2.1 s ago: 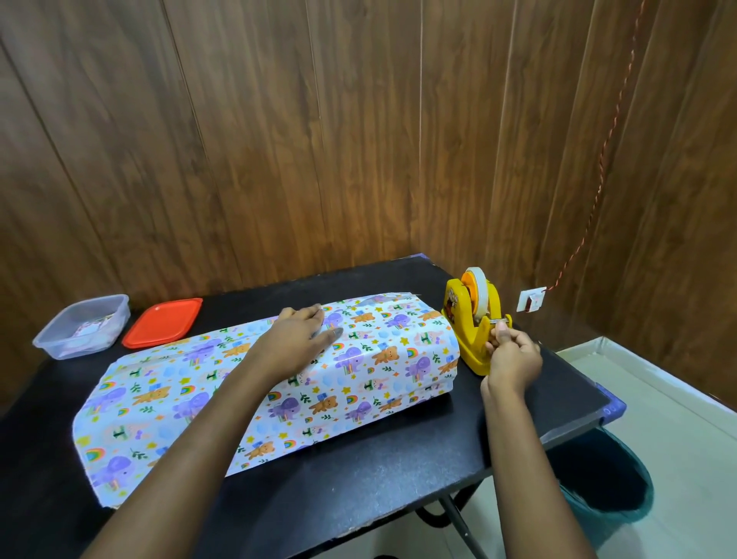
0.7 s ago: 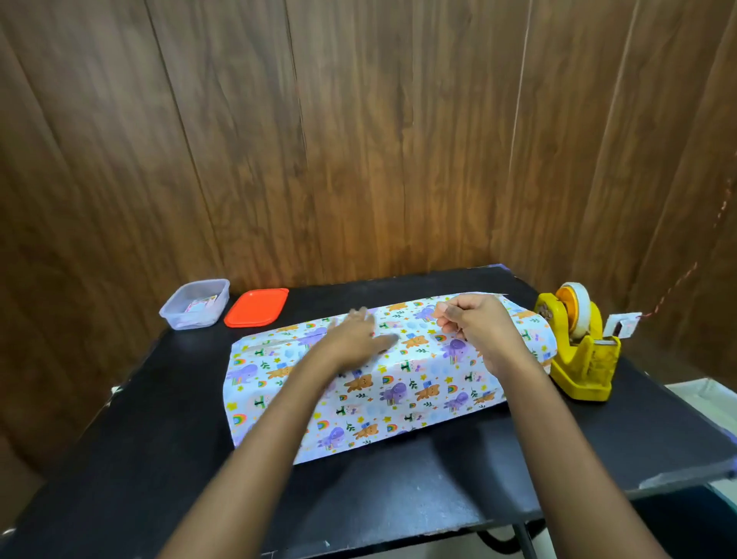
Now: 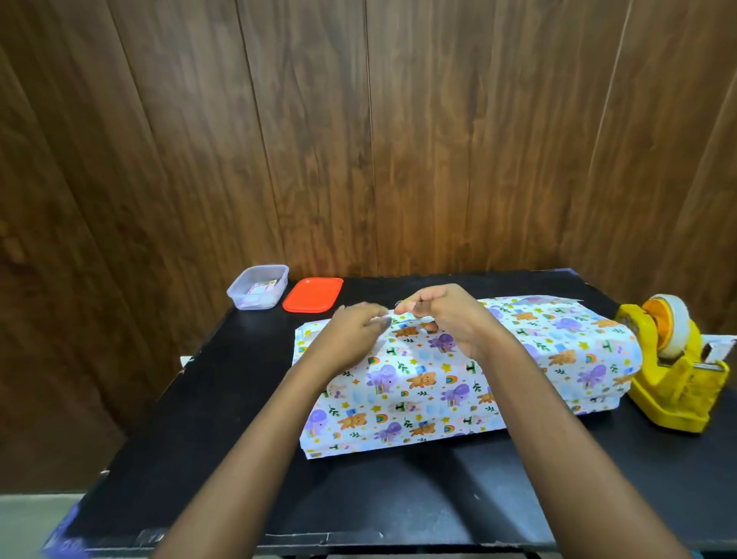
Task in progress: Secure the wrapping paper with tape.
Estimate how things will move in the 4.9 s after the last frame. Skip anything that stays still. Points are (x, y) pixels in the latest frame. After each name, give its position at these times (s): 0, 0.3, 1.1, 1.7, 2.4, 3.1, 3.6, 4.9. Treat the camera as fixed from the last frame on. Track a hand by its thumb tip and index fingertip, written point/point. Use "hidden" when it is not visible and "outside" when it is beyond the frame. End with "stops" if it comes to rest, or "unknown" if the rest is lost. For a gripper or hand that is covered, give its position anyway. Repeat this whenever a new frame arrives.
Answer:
box in patterned wrapping paper: (461, 363) (461, 363) (461, 363) (461, 363) (461, 363) (461, 363) (461, 363) (443, 355)
piece of clear tape: (393, 310) (395, 304) (400, 305) (394, 305) (385, 319) (393, 315) (390, 329) hidden
left hand: (387, 313)/(392, 317) (391, 295)/(399, 300) (387, 303)/(398, 306) (391, 299)/(391, 302) (381, 332)/(379, 313) (385, 334)/(392, 314) (386, 330)/(387, 314) (376, 353)/(355, 311)
right hand: (409, 306)/(395, 312) (404, 308)/(389, 312) (421, 322)/(396, 312) (397, 308)/(393, 309) (384, 318)/(389, 321) (400, 316)/(397, 317) (392, 332)/(392, 330) (470, 321)/(472, 345)

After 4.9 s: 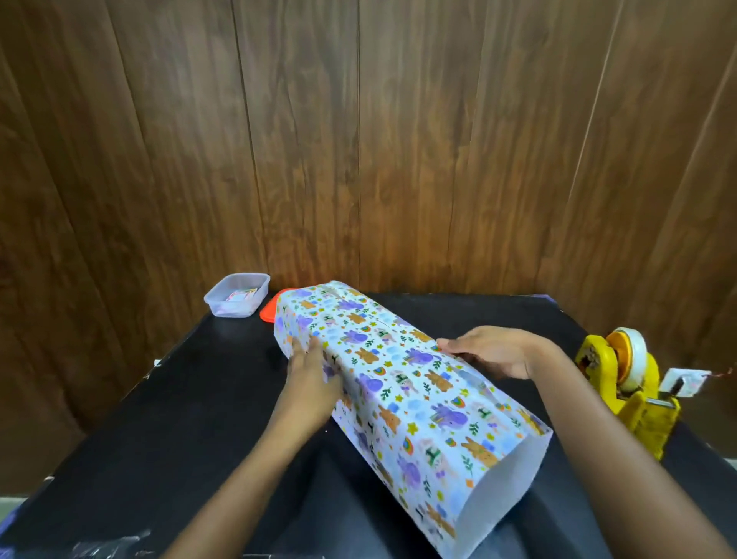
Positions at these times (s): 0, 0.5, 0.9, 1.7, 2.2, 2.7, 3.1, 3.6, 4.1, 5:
box in patterned wrapping paper: (394, 378) (373, 374) (368, 368) (365, 367) (368, 366) stops
left hand: (339, 370)/(323, 326) (314, 364)/(333, 363) (339, 371)/(349, 354) (329, 371)/(344, 357) (333, 373)/(326, 374) (341, 385)/(338, 346) (354, 387)/(358, 329) (354, 381)/(377, 328) (395, 375)/(392, 332) (409, 372)/(399, 331)
right hand: (435, 343)/(437, 368) (434, 371)/(422, 352) (406, 382)/(400, 344) (408, 373)/(397, 358) (408, 369)/(400, 349) (403, 379)/(408, 328) (401, 381)/(404, 335) (399, 384)/(406, 345) (400, 378)/(407, 345) (403, 438)/(452, 361)

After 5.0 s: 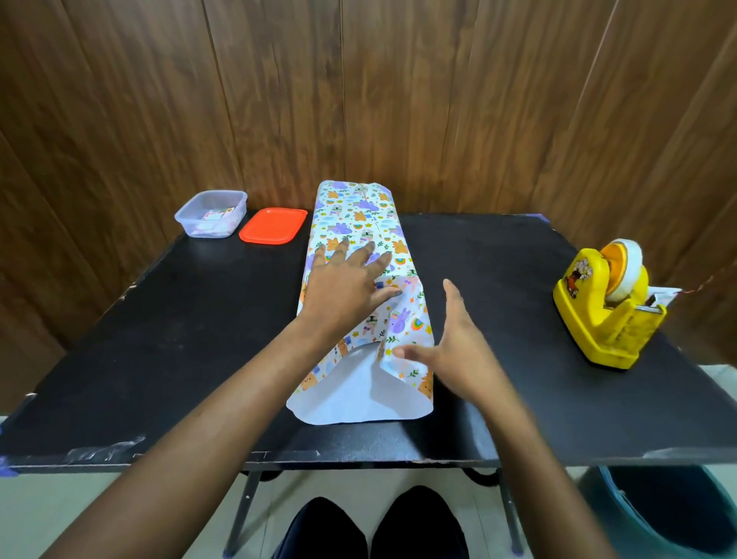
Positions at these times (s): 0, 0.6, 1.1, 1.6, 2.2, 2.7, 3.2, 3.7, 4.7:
left hand: (400, 286)/(390, 245) (400, 286)/(391, 246) (398, 286)/(389, 246) (397, 286)/(389, 246) (368, 297)/(374, 239) (328, 307)/(359, 240) (389, 293)/(389, 239) (398, 289)/(393, 242) (415, 283)/(404, 236)
right hand: (393, 348)/(445, 273) (431, 372)/(421, 353) (400, 320)/(426, 307) (396, 311)/(409, 309) (388, 299)/(390, 240) (392, 305)/(388, 249) (391, 303)/(388, 250) (390, 305)/(395, 243) (633, 278)/(660, 276)

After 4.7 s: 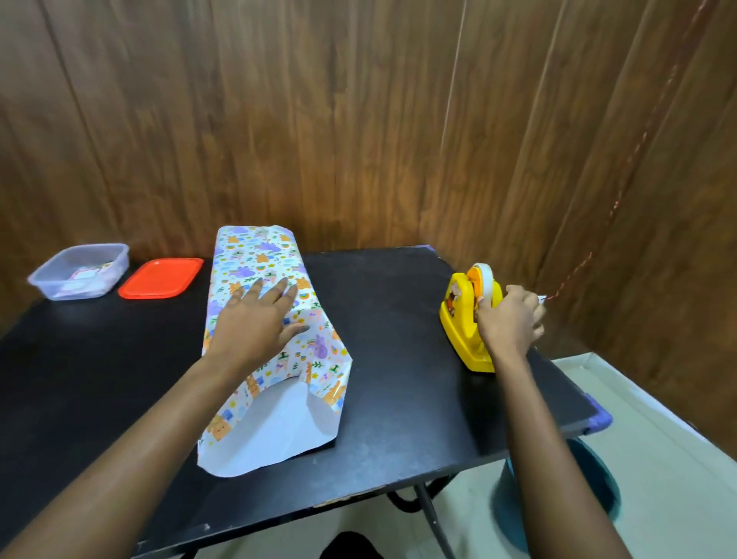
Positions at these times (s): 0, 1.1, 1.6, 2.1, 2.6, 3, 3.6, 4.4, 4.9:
box in patterned wrapping paper: (261, 323) (272, 319) (275, 321) (274, 320) (274, 320) (274, 320) (277, 319) (275, 314) (273, 312)
yellow tape dispenser: (471, 320) (477, 319) (419, 312) (410, 307) stops
piece of clear tape: hidden hidden hidden hidden (429, 307) (432, 309) (434, 308) (287, 355) hidden
right hand: (488, 294)/(508, 289) (470, 314)/(503, 320) (421, 314)/(447, 305) (426, 279)/(428, 280) (428, 304)/(426, 314) (430, 308)/(425, 315) (434, 304)/(424, 313) (292, 373)/(282, 355) (296, 369)/(300, 360)

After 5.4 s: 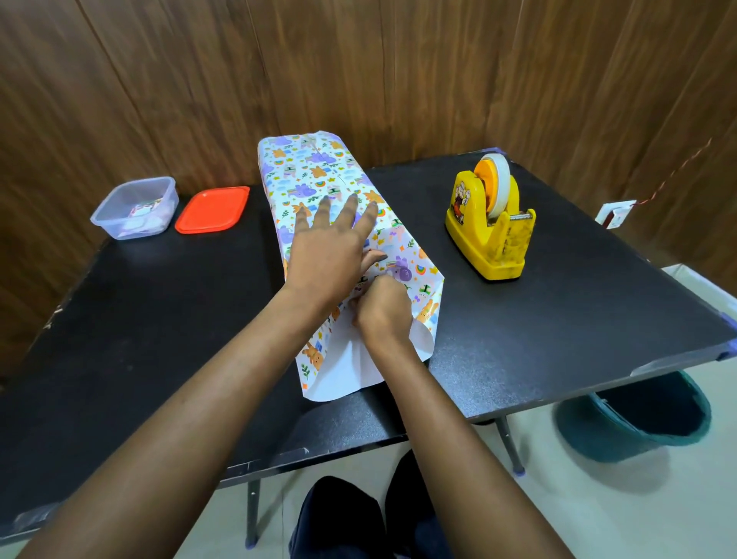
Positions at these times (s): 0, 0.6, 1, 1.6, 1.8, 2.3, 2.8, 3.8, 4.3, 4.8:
piece of clear tape: hidden hidden hidden hidden hidden hidden (514, 218) (514, 213) (372, 282) (374, 274)
right hand: (374, 297)/(370, 294) (376, 287)/(369, 286) (383, 284)/(374, 282) (378, 282)/(374, 277) (415, 238)/(423, 253) (506, 197)/(512, 210) (510, 221)/(506, 230) (517, 208)/(507, 215) (370, 284)/(360, 283) (376, 274)/(363, 276)

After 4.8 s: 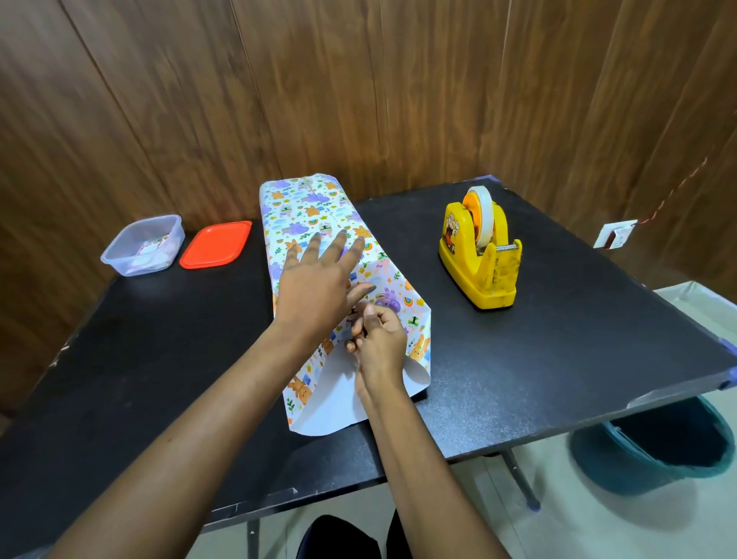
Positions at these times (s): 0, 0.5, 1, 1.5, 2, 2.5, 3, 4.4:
box in patterned wrapping paper: (330, 277) (331, 277) (331, 277) (331, 277) (332, 278) (328, 278) (324, 276) (317, 267)
left hand: (372, 279)/(360, 229) (373, 280)/(360, 231) (373, 280)/(360, 231) (376, 286)/(361, 231) (374, 285)/(361, 231) (356, 289)/(352, 229) (341, 272)/(320, 227) (240, 305)/(257, 299)
right hand: (368, 307)/(354, 309) (361, 323)/(362, 294) (368, 307)/(361, 305) (368, 297)/(352, 310) (357, 325)/(350, 321) (408, 269)/(407, 272) (406, 283)/(390, 293) (348, 277)/(328, 258)

